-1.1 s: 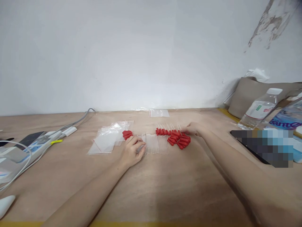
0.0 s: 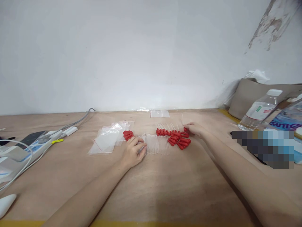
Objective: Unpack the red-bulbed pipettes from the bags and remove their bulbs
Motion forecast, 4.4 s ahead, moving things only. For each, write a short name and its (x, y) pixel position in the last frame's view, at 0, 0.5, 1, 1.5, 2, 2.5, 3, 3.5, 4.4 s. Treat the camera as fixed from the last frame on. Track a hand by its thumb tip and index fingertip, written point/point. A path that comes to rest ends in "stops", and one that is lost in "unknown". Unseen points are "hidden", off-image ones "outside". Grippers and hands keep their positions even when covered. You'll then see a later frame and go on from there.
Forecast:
clear glass pipette tube: (183, 120) (162, 132) (158, 151) (145, 144) (145, 139) hidden hidden hidden hidden
red rubber pipette bulb: (186, 129) (172, 136) (164, 153) (172, 148) (194, 125) (188, 133) (187, 134) hidden hidden
left hand: (145, 146)/(147, 146) (145, 144)/(146, 135) (156, 152)/(158, 151) (143, 145)/(145, 147) (143, 138)/(146, 138) (149, 146)/(152, 142) (148, 146)/(150, 143) stops
right hand: (183, 126)/(185, 130) (171, 137)/(169, 135) (162, 154)/(161, 152) (172, 148)/(169, 145) (190, 124)/(193, 124) (186, 134)/(188, 134) (189, 133)/(188, 133) (177, 130)/(181, 131) (179, 129)/(180, 132)

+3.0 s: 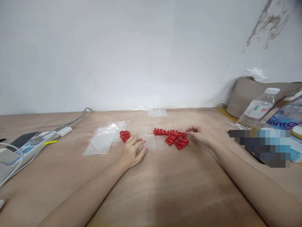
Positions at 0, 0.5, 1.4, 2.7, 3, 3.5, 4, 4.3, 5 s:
clear glass pipette tube: hidden hidden (177, 123) (153, 154) (154, 154) (141, 139) (160, 143) (161, 144) hidden
red rubber pipette bulb: hidden hidden (178, 130) (158, 155) (160, 155) (183, 123) (182, 130) (182, 132) hidden
left hand: (145, 147)/(147, 143) (144, 146)/(146, 143) (144, 146)/(145, 144) (151, 153)/(150, 154) (150, 153)/(150, 155) (139, 142)/(143, 139) (156, 144)/(159, 147) (160, 148)/(159, 149) (158, 149)/(156, 142)
right hand: (187, 133)/(186, 132) (175, 129)/(179, 130) (177, 129)/(178, 131) (159, 154)/(158, 153) (163, 154)/(159, 153) (182, 126)/(180, 125) (183, 131)/(184, 131) (184, 131)/(182, 131) (172, 128)/(176, 128)

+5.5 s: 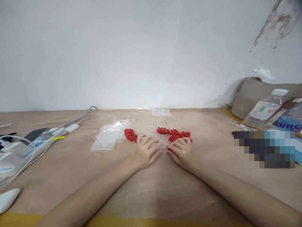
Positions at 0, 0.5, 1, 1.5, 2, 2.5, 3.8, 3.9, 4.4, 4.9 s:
clear glass pipette tube: (163, 148) (161, 151) (162, 151) (154, 135) (166, 139) hidden hidden hidden hidden hidden
red rubber pipette bulb: (170, 149) (167, 152) (169, 151) (188, 122) (185, 131) (187, 132) hidden hidden hidden hidden
clear glass pipette tube: hidden hidden hidden hidden hidden hidden (174, 118) (175, 118) (172, 113) (163, 151)
red rubber pipette bulb: hidden hidden hidden hidden hidden hidden (174, 127) (175, 127) (177, 121) (170, 151)
left hand: (159, 147)/(162, 142) (161, 150)/(160, 151) (160, 150)/(158, 153) (151, 141)/(156, 135) (164, 144)/(165, 148) (167, 151)/(166, 147) (157, 153)/(160, 149) (157, 153)/(160, 149) (154, 149)/(157, 142) (158, 150)/(161, 149)
right hand: (168, 149)/(167, 146) (167, 151)/(166, 150) (172, 151)/(167, 149) (187, 124)/(185, 123) (187, 132)/(188, 130) (187, 128)/(187, 130) (171, 125)/(173, 129) (171, 124)/(174, 128) (176, 118)/(174, 121) (166, 153)/(164, 149)

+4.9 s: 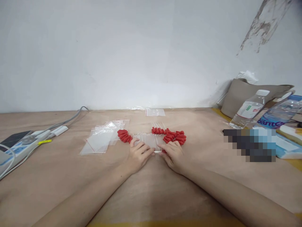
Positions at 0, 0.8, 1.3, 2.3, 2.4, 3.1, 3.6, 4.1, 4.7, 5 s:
clear glass pipette tube: (157, 151) (148, 148) (133, 135) hidden hidden hidden hidden hidden hidden hidden
red rubber pipette bulb: (164, 151) (167, 147) (182, 121) hidden hidden hidden hidden hidden hidden hidden
clear glass pipette tube: hidden hidden hidden hidden (164, 125) (166, 119) (151, 146) (154, 151) (156, 154) (146, 136)
red rubber pipette bulb: hidden hidden hidden hidden (167, 130) (167, 128) (161, 146) (160, 151) (162, 155) (180, 125)
left hand: (153, 151)/(155, 150) (144, 148)/(145, 151) (131, 140)/(133, 139) (137, 143)/(139, 141) (137, 142)/(139, 141) (137, 143)/(139, 142) (143, 146)/(146, 140) (151, 151)/(154, 149) (150, 153)/(150, 154) (143, 143)/(149, 138)
right hand: (161, 153)/(159, 150) (172, 148)/(165, 145) (183, 123)/(183, 119) (171, 125)/(172, 126) (168, 125)/(169, 126) (165, 120)/(167, 123) (156, 147)/(158, 147) (159, 153)/(159, 152) (164, 154)/(161, 151) (180, 128)/(176, 124)

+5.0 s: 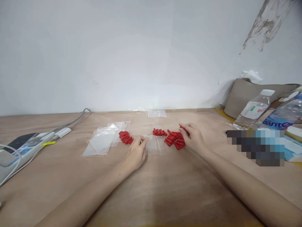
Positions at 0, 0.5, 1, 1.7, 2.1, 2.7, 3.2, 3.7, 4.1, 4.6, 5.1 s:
clear glass pipette tube: (147, 138) (161, 141) (164, 144) hidden hidden hidden hidden hidden hidden hidden hidden
clear glass pipette tube: hidden hidden hidden (164, 126) (163, 127) (162, 137) (162, 152) (161, 155) (162, 156) (151, 137) (165, 143)
red rubber pipette bulb: hidden hidden hidden (166, 133) (165, 132) (167, 141) (169, 153) (168, 155) (168, 156) (185, 125) (175, 132)
left hand: (144, 145)/(150, 140) (158, 145)/(162, 147) (166, 149)/(165, 147) (164, 155)/(167, 149) (163, 157)/(160, 150) (160, 153)/(157, 143) (157, 151)/(161, 151) (158, 156)/(157, 157) (157, 156)/(157, 158) (149, 143)/(155, 138) (166, 147)/(167, 150)
right hand: (182, 129)/(178, 125) (176, 130)/(178, 128) (176, 127)/(177, 131) (169, 126)/(170, 128) (163, 130)/(165, 131) unknown

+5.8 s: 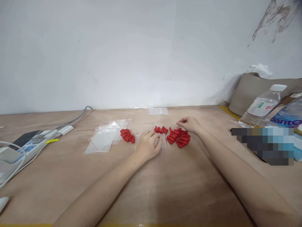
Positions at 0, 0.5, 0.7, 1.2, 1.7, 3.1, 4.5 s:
clear glass pipette tube: (161, 124) (159, 124) (159, 123) (147, 125) (155, 148) (165, 139) (165, 143)
red rubber pipette bulb: (165, 129) (163, 130) (163, 130) (148, 137) (147, 146) (129, 135) (124, 127)
left hand: (160, 139)/(160, 140) (146, 146)/(145, 148) (146, 145)/(144, 146) (152, 139)/(149, 139) (145, 147)/(146, 145) (130, 138)/(133, 141) (126, 121)/(125, 123)
right hand: (177, 123)/(178, 125) (158, 129)/(162, 131) (160, 129)/(162, 131) (150, 132)/(151, 138) (160, 148)/(158, 145) (171, 141)/(166, 136) (160, 151)/(162, 144)

